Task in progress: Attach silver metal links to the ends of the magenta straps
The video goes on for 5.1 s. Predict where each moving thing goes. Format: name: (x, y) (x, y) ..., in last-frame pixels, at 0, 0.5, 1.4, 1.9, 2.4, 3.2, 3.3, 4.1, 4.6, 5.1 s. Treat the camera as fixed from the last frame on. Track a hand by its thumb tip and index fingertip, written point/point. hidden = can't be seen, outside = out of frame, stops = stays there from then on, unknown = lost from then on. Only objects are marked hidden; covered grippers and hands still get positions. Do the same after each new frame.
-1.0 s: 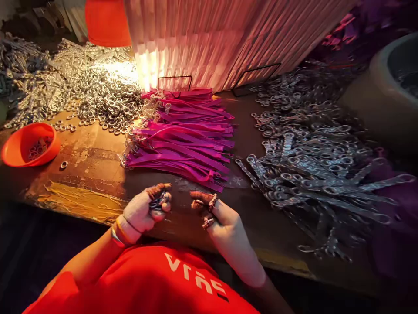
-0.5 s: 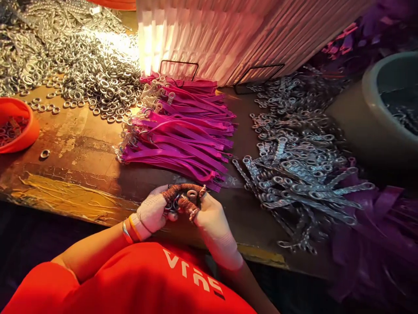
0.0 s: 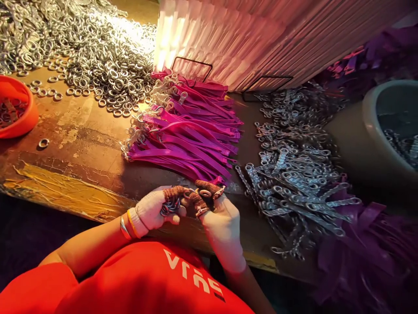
handful of silver rings: (170, 206) hidden hidden (138, 180) hidden hidden hidden hidden hidden hidden
textured silver link: (198, 194) (186, 205) (207, 182) (211, 192) (206, 186) (210, 228) (214, 228) (207, 212) (206, 213) (268, 250)
magenta strap: hidden hidden (188, 162) (187, 156) (191, 156) (172, 186) (172, 186) (170, 185) (170, 184) (193, 208)
left hand: (184, 190)/(192, 196) (188, 204)/(179, 212) (150, 155)/(152, 156) (156, 165)/(157, 163) (166, 146)/(172, 140) (197, 227)/(216, 215) (197, 220)/(209, 210) (205, 215)/(198, 220) (207, 218)/(200, 223) (180, 204)/(183, 200)
right hand: (193, 197)/(195, 185) (189, 214)/(188, 212) (210, 190)/(209, 191) (219, 199)/(213, 192) (212, 191)/(207, 189) (216, 237)/(204, 224) (217, 236)/(207, 223) (217, 227)/(208, 225) (212, 227)/(208, 223) (218, 228)/(222, 227)

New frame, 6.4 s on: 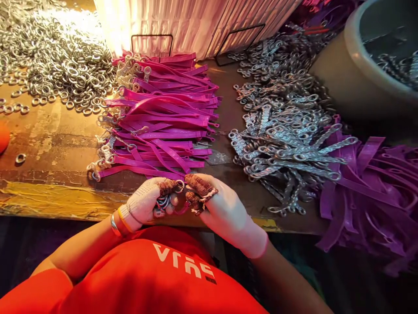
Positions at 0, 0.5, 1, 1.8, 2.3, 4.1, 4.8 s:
handful of silver rings: (163, 202) (162, 208) (167, 209) hidden hidden (175, 197) (169, 202)
textured silver link: (199, 194) (193, 203) (195, 203) (211, 202) (234, 190) (244, 196) (244, 196)
textured silver link: hidden hidden hidden hidden hidden (268, 147) (201, 181)
magenta strap: hidden hidden (146, 167) (158, 163) (159, 167) (150, 171) (150, 171)
left hand: (179, 184)/(177, 195) (185, 198)/(180, 206) (191, 206)/(183, 208) (175, 185)/(181, 174) (196, 186)/(186, 196) (189, 184)/(192, 173) (189, 184)/(187, 195)
right hand: (197, 198)/(181, 181) (192, 203)/(189, 203) (189, 208)/(194, 214) (202, 212)/(191, 208) (211, 203)/(205, 207) (246, 146)/(235, 137) (193, 185)/(192, 179)

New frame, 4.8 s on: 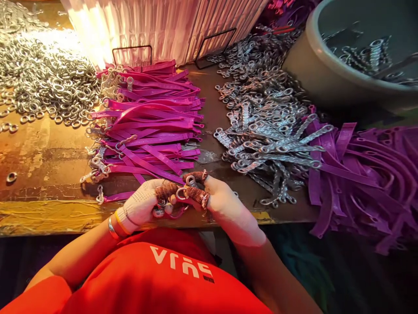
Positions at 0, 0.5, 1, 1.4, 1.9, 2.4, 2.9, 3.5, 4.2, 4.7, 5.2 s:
handful of silver rings: (161, 208) (160, 212) (172, 228) (171, 195) hidden hidden hidden hidden hidden (166, 190) (164, 199)
textured silver link: (190, 183) (186, 204) (192, 222) (227, 202) (213, 201) (204, 196) (203, 196) (193, 191) (214, 194) (229, 195) (229, 195)
textured silver link: hidden hidden hidden hidden hidden hidden hidden hidden hidden (217, 136) (207, 161)
magenta strap: (157, 170) (157, 170) (157, 170) (157, 170) (162, 168) (157, 166) (160, 164) (157, 167) (155, 168) (185, 195) (185, 195)
left hand: (179, 188)/(179, 199) (178, 201)/(175, 207) (193, 213)/(182, 225) (181, 170)/(194, 182) (192, 190)/(195, 191) (173, 187)/(183, 183) (186, 183)/(189, 187) (179, 195)/(180, 199) (182, 192)/(188, 193) (175, 172)/(187, 181) (178, 183)/(179, 192)
right hand: (182, 188)/(183, 182) (190, 206)/(181, 205) (190, 223)/(197, 229) (224, 201)/(216, 190) (219, 205)/(210, 195) (212, 199)/(199, 184) (212, 199)/(199, 189) (204, 200)/(198, 201) (195, 198)/(197, 197) (219, 142)/(218, 141) unknown

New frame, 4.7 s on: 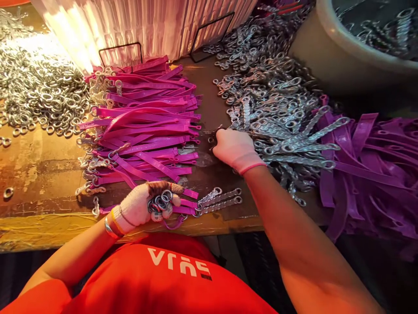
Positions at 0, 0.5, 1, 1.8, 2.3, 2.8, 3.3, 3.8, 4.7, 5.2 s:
handful of silver rings: (161, 202) (159, 212) (161, 224) hidden hidden hidden hidden hidden (150, 205) (156, 198)
textured silver link: (216, 137) (206, 168) (192, 215) (220, 216) (205, 209) (191, 209) (185, 204) (194, 205) (213, 208) hidden
magenta strap: (111, 209) (111, 209) (111, 209) (111, 209) (111, 209) (111, 209) (111, 209) (152, 208) (174, 210) hidden
magenta strap: (184, 202) (184, 202) hidden hidden hidden hidden hidden (152, 201) (174, 203) hidden
magenta strap: (153, 177) (153, 177) (153, 177) (156, 179) (147, 176) (135, 182) (133, 183) (149, 204) (114, 191) (114, 191)
left hand: (169, 184)/(183, 192) (174, 194)/(175, 203) (181, 205)/(183, 220) (192, 202)/(194, 206) (184, 196)/(185, 200) (172, 206)/(178, 210) (171, 209)/(173, 215) (123, 201)/(131, 194) (163, 188)/(171, 188) (174, 194)/(170, 191)

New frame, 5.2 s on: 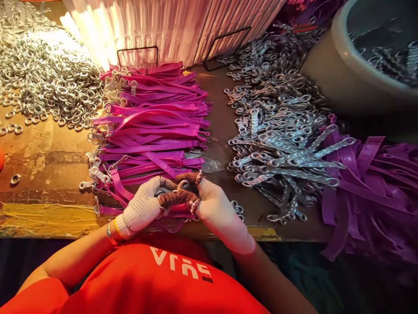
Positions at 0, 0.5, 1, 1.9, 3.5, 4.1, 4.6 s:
handful of silver rings: (161, 197) (160, 218) (161, 218) hidden hidden (170, 202) (165, 200)
textured silver link: (186, 186) (184, 200) (186, 207) (191, 200) (210, 180) stops
textured silver link: hidden hidden hidden hidden hidden (248, 169) (198, 190)
magenta strap: (161, 163) (161, 163) (161, 163) (147, 170) (159, 203) (188, 198) hidden
left hand: (180, 195)/(175, 192) (179, 198)/(172, 211) (181, 198)/(173, 207) (174, 187)/(172, 200) (113, 198)/(125, 188) (186, 206)/(191, 178) (186, 199)/(181, 201)
right hand: (177, 194)/(172, 184) (181, 205)/(167, 193) (188, 215)/(183, 212) (194, 208)/(184, 202) (217, 206)/(216, 201) (238, 178)/(223, 168) (190, 190)/(185, 180)

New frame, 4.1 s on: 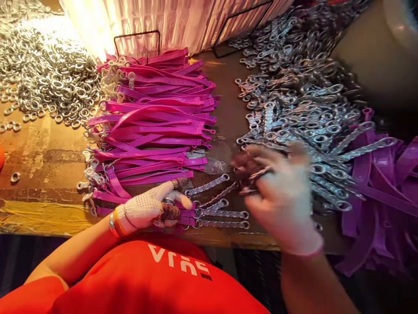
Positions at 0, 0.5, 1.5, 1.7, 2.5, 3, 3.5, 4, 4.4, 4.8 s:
handful of silver rings: (167, 208) (162, 205) hidden hidden hidden hidden hidden hidden hidden (153, 208)
textured silver link: (256, 174) (187, 201) (178, 230) (181, 223) (217, 215) (194, 201) (192, 199) (208, 204) (222, 209) (222, 209)
magenta strap: hidden (151, 180) (151, 180) (151, 180) (153, 175) (145, 182) (179, 197) (169, 208) (171, 201) (181, 203)
left hand: (183, 214)/(191, 181) (184, 206)/(179, 206) (179, 219)/(170, 223) (178, 199)/(171, 212) (188, 193)/(184, 198) (181, 197)/(177, 203) (180, 200)/(175, 208) (170, 199)/(175, 207) (159, 190)/(161, 192) (172, 193)/(180, 193)
right hand: (244, 183)/(227, 171) (190, 194)/(185, 183) (189, 224)/(189, 231) (184, 216)/(180, 218) (208, 213)/(191, 200) (198, 208)/(190, 208) (198, 210)/(193, 203) (185, 210)/(185, 206) (227, 193)/(228, 191) (247, 172)/(245, 168)

